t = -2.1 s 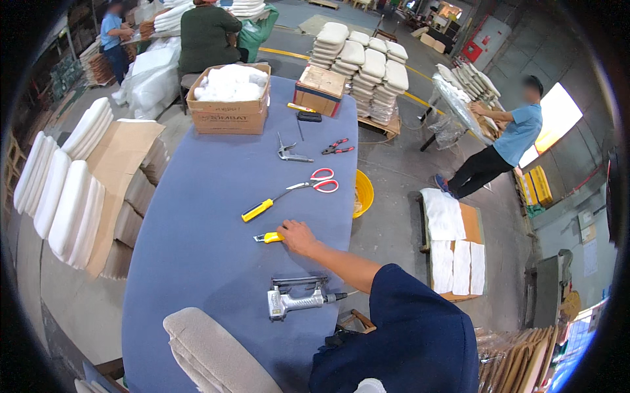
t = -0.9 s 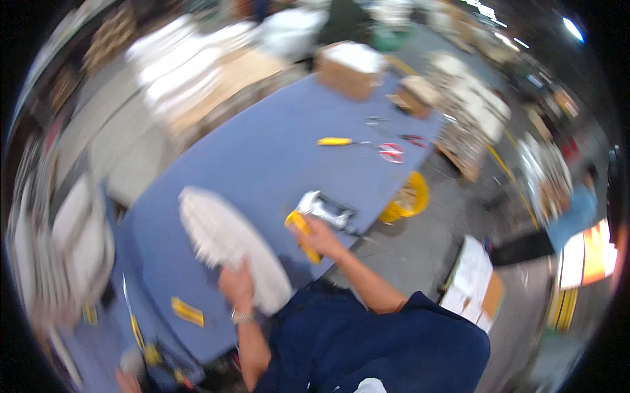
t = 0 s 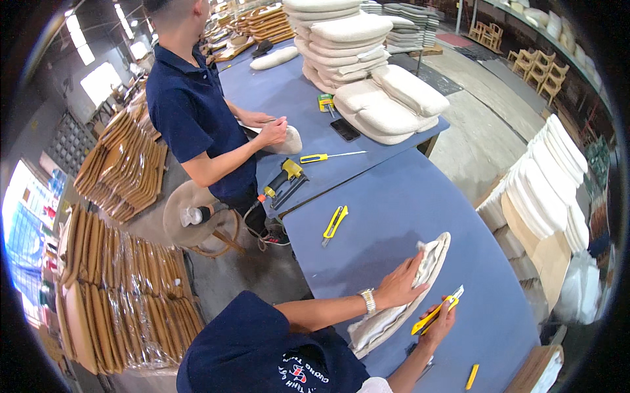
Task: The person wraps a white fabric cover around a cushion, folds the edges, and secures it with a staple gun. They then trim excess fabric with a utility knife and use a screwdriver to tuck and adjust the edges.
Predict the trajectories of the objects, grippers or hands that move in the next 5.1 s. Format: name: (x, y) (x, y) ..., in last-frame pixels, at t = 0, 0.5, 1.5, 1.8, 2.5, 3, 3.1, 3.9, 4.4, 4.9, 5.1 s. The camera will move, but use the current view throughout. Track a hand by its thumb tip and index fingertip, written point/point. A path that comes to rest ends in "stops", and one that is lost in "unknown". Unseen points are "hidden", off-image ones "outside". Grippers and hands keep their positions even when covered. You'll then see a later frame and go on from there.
yellow utility knife with wide blade: (436, 312) (434, 317) (448, 281) (444, 284) (449, 282) (446, 291) (443, 294) (427, 310) (427, 311) (432, 308) (434, 305)
left hand: (427, 283)/(421, 256) (451, 258)/(450, 244) (441, 251)/(435, 252) (440, 253)/(435, 256) (439, 257)/(436, 256) (439, 253)/(438, 256) (437, 251)/(436, 254) (429, 242)/(426, 243) (444, 258)/(440, 261) (434, 250)/(435, 260) (435, 250)/(436, 260)
right hand: (449, 301)/(443, 298) (445, 305)/(440, 305) (446, 264)/(452, 271) (442, 268)/(449, 274) (445, 266)/(452, 270) (440, 272)/(449, 278) (437, 277)/(447, 281) (426, 292)/(436, 298) (427, 293)/(434, 298) (432, 288)/(437, 296) (433, 286)/(440, 292)

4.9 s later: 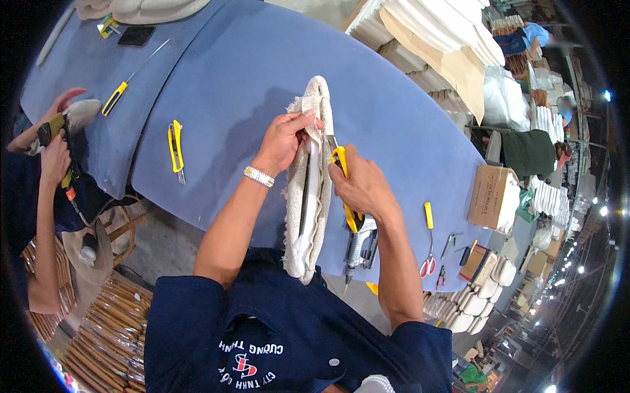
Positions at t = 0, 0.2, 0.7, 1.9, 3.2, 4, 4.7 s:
white fabric-covered cushion: (309, 182) (309, 182) (308, 181) (303, 183) (320, 187) (330, 194) (332, 195)
yellow utility knife with wide blade: (346, 187) (346, 183) (344, 187) (335, 246) (338, 285) (347, 287) (335, 298)
long white fabric strip: hidden hidden hidden (290, 151) (312, 172) (325, 197) (325, 193)
left hand: (310, 111)/(318, 123) (312, 111)/(319, 123) (318, 112)/(321, 123) (311, 175)/(289, 190) (337, 202)/(313, 211) (343, 216)/(337, 232) (335, 204)/(335, 224)
right hand: (332, 165)/(344, 167) (333, 161)/(346, 160) (330, 168)/(343, 167) (323, 226)/(334, 224) (326, 269)/(335, 263) (332, 270)/(341, 264) (319, 286)/(329, 280)

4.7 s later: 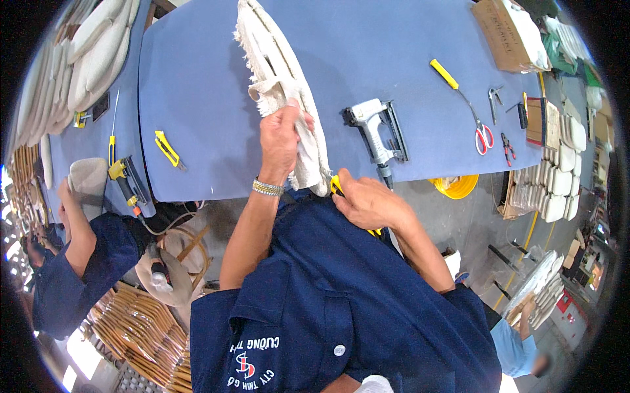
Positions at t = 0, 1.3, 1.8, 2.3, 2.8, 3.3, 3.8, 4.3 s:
white fabric-covered cushion: (285, 93) (272, 86) (244, 113) (249, 110) (247, 110) (262, 139) (291, 135) (283, 152)
yellow utility knife with wide blade: (354, 203) (437, 103) (437, 103) (437, 103) (437, 103) (437, 103) (418, 94) (403, 106)
long white fabric strip: (275, 95) (339, 29) (451, 154) hidden hidden hidden hidden hidden
small white fabric scrap: hidden hidden hidden (433, 143) (384, 234) hidden hidden hidden
left hand: (292, 99)/(310, 119) (304, 115)/(289, 88) (223, 132)/(211, 124) (241, 126)/(214, 112) (236, 131)/(214, 106) (251, 203)/(241, 172) (289, 207)/(263, 159) (301, 91)/(288, 83)
right hand: (336, 199)/(348, 187) (389, 41)/(383, 49) (476, 136)/(479, 136) (424, 151)/(434, 146) (385, 237)/(383, 238) (470, 178)/(471, 178) (406, 105)/(417, 94) (376, 112)/(374, 112)

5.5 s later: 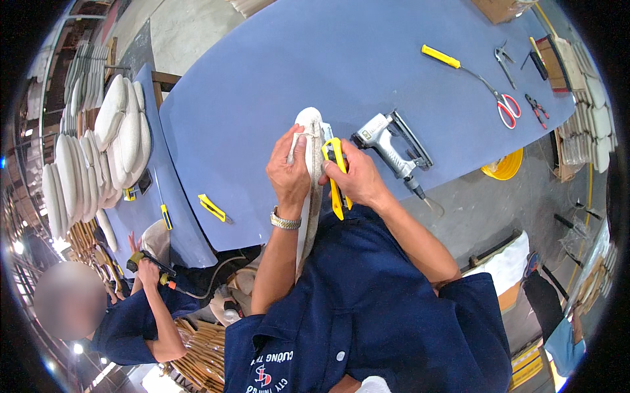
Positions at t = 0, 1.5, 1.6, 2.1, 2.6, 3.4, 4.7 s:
white fabric-covered cushion: (309, 192) (296, 192) stops
yellow utility knife with wide blade: (336, 175) (309, 171) (311, 170) (319, 168) (323, 164) (323, 172) (389, 125)
left hand: (301, 138)/(300, 127) (279, 129)/(278, 119) (281, 129)/(279, 119) unknown
right hand: (326, 163)/(332, 157) (300, 156)/(310, 141) (301, 157)/(312, 141) (308, 153)/(318, 143) (307, 151)/(319, 139) (308, 161)/(316, 147) (377, 116)/(385, 110)

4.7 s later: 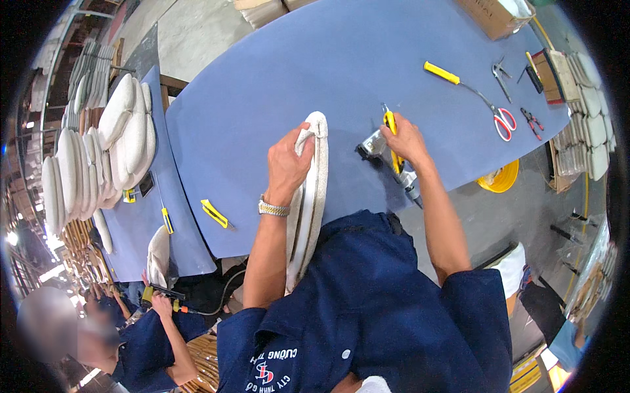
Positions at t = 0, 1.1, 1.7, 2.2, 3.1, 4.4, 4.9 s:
white fabric-covered cushion: (308, 198) (319, 196) (333, 194) (323, 191) (285, 184) (292, 184) (297, 189)
yellow utility knife with wide blade: (393, 138) (410, 120) stops
left hand: (311, 136)/(308, 122) (325, 139)/(319, 124) (339, 119)/(334, 116) (333, 135)/(326, 127) (310, 166)/(310, 151) (324, 163)/(311, 138) (331, 163)/(320, 142)
right hand: (382, 129)/(389, 124) (329, 123)/(328, 119) (348, 114)/(345, 109) (341, 125)/(339, 122) (310, 140)/(311, 121) (322, 142)/(326, 118) (327, 141)/(332, 119)

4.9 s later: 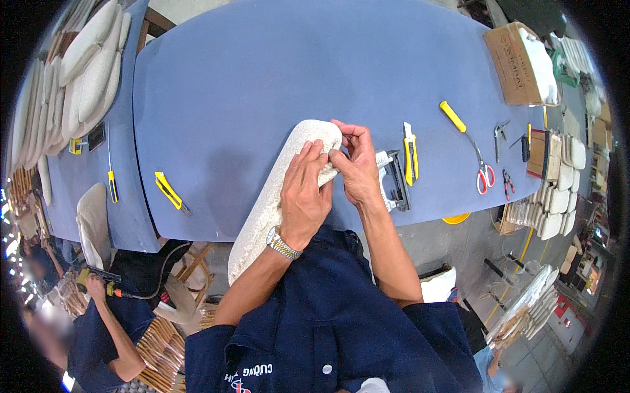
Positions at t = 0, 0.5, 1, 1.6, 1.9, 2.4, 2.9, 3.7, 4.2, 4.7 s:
white fabric-covered cushion: (282, 196) (274, 196) (258, 181) (224, 153) (265, 125) (283, 134) (284, 124) (308, 137) (314, 137) (305, 164)
left hand: (326, 177)/(325, 154) (218, 233)/(216, 231) (241, 173)/(236, 167) (214, 170)/(210, 158) (247, 190)/(254, 179) (253, 183)/(251, 182) (265, 184)/(273, 194) (287, 207)/(290, 212) (293, 226)/(289, 206) (256, 228)/(238, 204)
right hand: (328, 152)/(340, 128) (324, 150)/(325, 122) (333, 193)/(329, 183) (313, 102)/(328, 74) (259, 155)/(280, 121) (323, 195)/(330, 183) (323, 180)/(330, 161) (389, 155)/(389, 138) (377, 138)/(378, 114) (399, 146)/(394, 142)

